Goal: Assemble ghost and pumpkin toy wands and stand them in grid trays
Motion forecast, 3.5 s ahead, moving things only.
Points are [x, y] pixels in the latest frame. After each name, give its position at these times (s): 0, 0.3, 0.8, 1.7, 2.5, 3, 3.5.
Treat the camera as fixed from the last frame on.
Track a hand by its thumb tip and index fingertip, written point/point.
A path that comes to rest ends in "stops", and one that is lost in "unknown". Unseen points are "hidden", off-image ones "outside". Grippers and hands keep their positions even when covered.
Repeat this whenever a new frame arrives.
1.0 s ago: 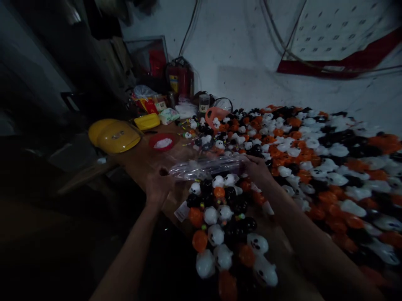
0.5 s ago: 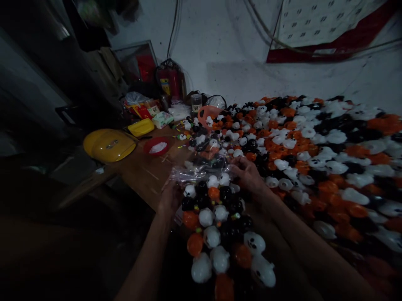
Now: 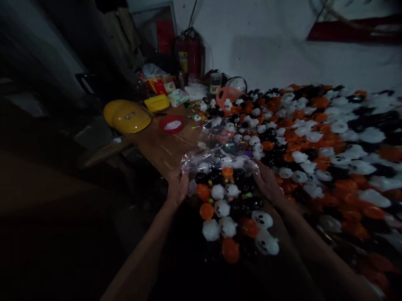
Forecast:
left hand: [188, 169]/[194, 170] [189, 186]/[189, 175] [193, 187]/[194, 181] [223, 183]/[223, 180] [190, 186]/[189, 175] [191, 175]/[191, 174] [192, 181]/[189, 170]
right hand: [254, 169]/[245, 168] [256, 185]/[246, 174] [252, 183]/[243, 180] [253, 176]/[250, 166] [256, 183]/[250, 183] [251, 182]/[251, 187] [259, 187]/[254, 189]

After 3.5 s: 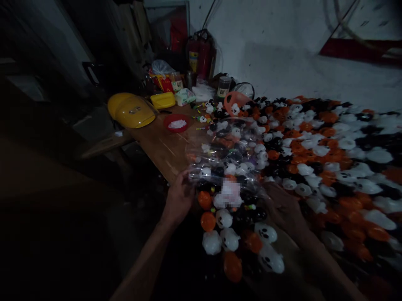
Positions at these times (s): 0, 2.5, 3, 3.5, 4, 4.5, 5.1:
clear plastic bag: [226, 159] hidden [227, 222] [230, 211] [230, 211] [231, 215] [239, 223]
bunch of ghost and pumpkin toy wands: [232, 222] hidden [225, 297] [227, 271] [230, 268] stops
white paper label with red print: [231, 192] hidden outside [228, 238] stops

